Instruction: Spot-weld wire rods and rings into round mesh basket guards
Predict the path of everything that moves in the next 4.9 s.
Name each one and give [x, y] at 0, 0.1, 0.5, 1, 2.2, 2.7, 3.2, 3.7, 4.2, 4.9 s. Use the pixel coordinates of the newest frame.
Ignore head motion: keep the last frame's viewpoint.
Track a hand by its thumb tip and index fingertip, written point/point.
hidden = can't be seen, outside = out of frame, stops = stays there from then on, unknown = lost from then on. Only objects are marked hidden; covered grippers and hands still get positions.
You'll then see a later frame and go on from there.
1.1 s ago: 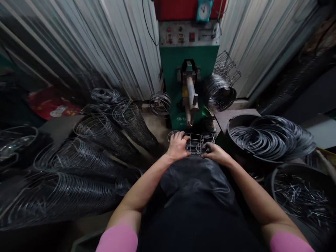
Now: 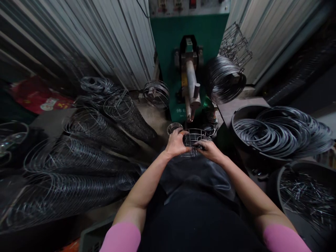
round wire mesh basket: [192, 142] [192, 141] [191, 135] [189, 133] [190, 127] [190, 124] [188, 124] [188, 139] [193, 138] [195, 143]
bunch of short wire rods: [200, 146] [199, 145] [196, 137] [196, 131] [203, 125] [208, 131] [213, 151] [225, 152] [223, 158] [206, 146]
left hand: [191, 149]/[188, 133] [191, 148]/[188, 132] [189, 141]/[186, 126] [190, 133]/[186, 120] [190, 126]/[185, 115] [186, 128]/[179, 109] [183, 129]/[174, 114] [182, 147]/[174, 126] [191, 147]/[185, 130] [195, 151]/[192, 134]
right hand: [196, 149]/[192, 147] [195, 147]/[191, 146] [195, 139]/[189, 139] [195, 131]/[190, 130] [199, 124]/[196, 124] [205, 130]/[205, 127] [211, 150]/[212, 146] [225, 145]/[224, 145] [219, 158]/[216, 156] [202, 147]/[197, 146]

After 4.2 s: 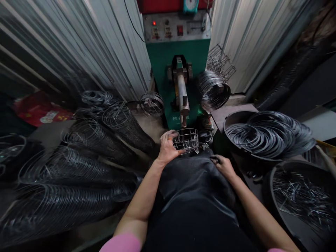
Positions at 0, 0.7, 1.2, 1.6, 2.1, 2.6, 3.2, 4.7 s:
round wire mesh basket: [186, 141] [188, 147] [188, 146] [186, 144] [184, 141] [182, 139] [183, 133] [184, 132]
bunch of short wire rods: [216, 160] [198, 148] [197, 148] [193, 147] [191, 143] [190, 136] [199, 134] [209, 167]
left hand: [184, 150]/[178, 135] [188, 154]/[184, 138] [187, 153]/[183, 138] [186, 151]/[181, 136] [184, 148]/[180, 134] [184, 140]/[180, 127] [183, 135]/[178, 123] [183, 131]/[176, 122]
right hand: [212, 160]/[210, 159] [194, 150]/[190, 150] [192, 151]/[188, 148] [189, 150]/[186, 148] [190, 146]/[184, 144] [187, 137]/[183, 136] [192, 134]/[195, 132] [206, 165]/[205, 164]

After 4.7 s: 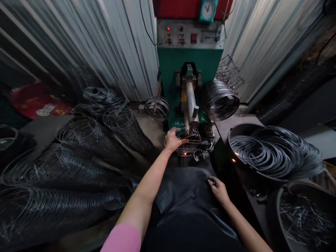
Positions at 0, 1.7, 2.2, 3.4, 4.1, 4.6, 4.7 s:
round wire mesh basket: [188, 142] [185, 152] [190, 157] [187, 146] [187, 142] stops
bunch of short wire rods: [212, 181] [205, 172] [197, 161] [194, 144] [205, 164] [211, 167] [210, 172]
left hand: [187, 140]/[180, 130] [180, 159]/[173, 140] [188, 164]/[186, 148] [187, 145]/[185, 135] [189, 137]/[183, 128] [180, 146]/[169, 132] [179, 145]/[169, 133]
right hand: [208, 179]/[207, 178] [201, 175]/[198, 169] [194, 162]/[190, 160] [193, 146]/[187, 144] [203, 160]/[203, 158] [207, 163]/[207, 162] [205, 170]/[205, 169]

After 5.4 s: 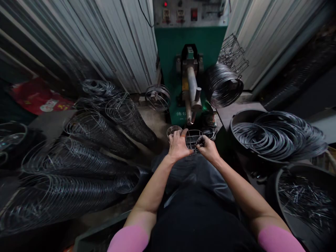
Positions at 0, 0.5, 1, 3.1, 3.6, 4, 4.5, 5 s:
round wire mesh basket: [192, 141] [193, 142] [192, 138] [190, 128] [189, 139] [192, 143] [193, 142] [192, 140]
bunch of short wire rods: [200, 143] [201, 147] [197, 142] [219, 155] [204, 144] [201, 145] [200, 146] [198, 142]
left hand: [192, 150]/[188, 130] [192, 150]/[188, 129] [191, 145]/[187, 125] [184, 133]/[174, 122] [189, 148]/[183, 129] [193, 150]/[188, 130] [193, 150]/[188, 129] [191, 146]/[187, 127]
right hand: [197, 144]/[197, 143] [197, 151]/[193, 147] [194, 143]/[190, 143] [213, 154]/[213, 153] [202, 150]/[200, 145] [197, 146]/[193, 145] [197, 149]/[192, 144] [195, 144]/[191, 143]

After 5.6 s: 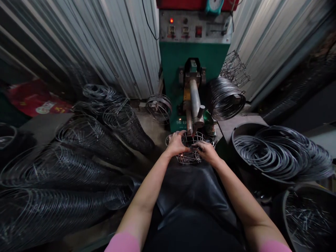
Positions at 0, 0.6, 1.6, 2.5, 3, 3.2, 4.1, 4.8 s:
round wire mesh basket: [190, 148] [189, 142] [188, 140] [193, 156] [194, 159] [194, 157] [190, 148] [190, 142]
bunch of short wire rods: [197, 147] [212, 162] [219, 169] [202, 158] [201, 164] [200, 162] [197, 148] [208, 164]
left hand: [192, 151]/[187, 132] [192, 144]/[183, 127] [182, 147]/[171, 134] [191, 166]/[189, 143] [192, 166]/[189, 144] [192, 164]/[189, 142] [191, 149]/[188, 131] [191, 139]/[184, 124]
right hand: [195, 148]/[191, 147] [211, 161]/[209, 159] [220, 163]/[219, 162] [200, 162]/[197, 160] [196, 166]/[191, 161] [196, 163]/[190, 161] [195, 148]/[189, 146] [205, 163]/[203, 161]

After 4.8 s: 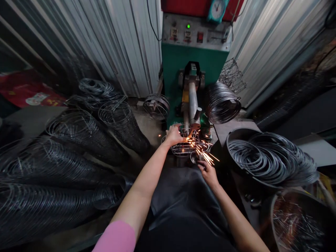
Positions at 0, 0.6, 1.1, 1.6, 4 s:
round wire mesh basket: [185, 143] [188, 149] [186, 147] [188, 145] [179, 195]
bunch of short wire rods: [202, 165] [204, 180] [200, 133] [201, 128] [224, 172]
left hand: [186, 140]/[181, 124] [187, 151]/[183, 132] [185, 131]/[182, 133] [172, 131]/[173, 129] [172, 184]/[167, 170]
right hand: [199, 164]/[197, 162] [200, 178]/[198, 178] [197, 134]/[195, 134] [195, 129]/[194, 131] [220, 172]/[219, 170]

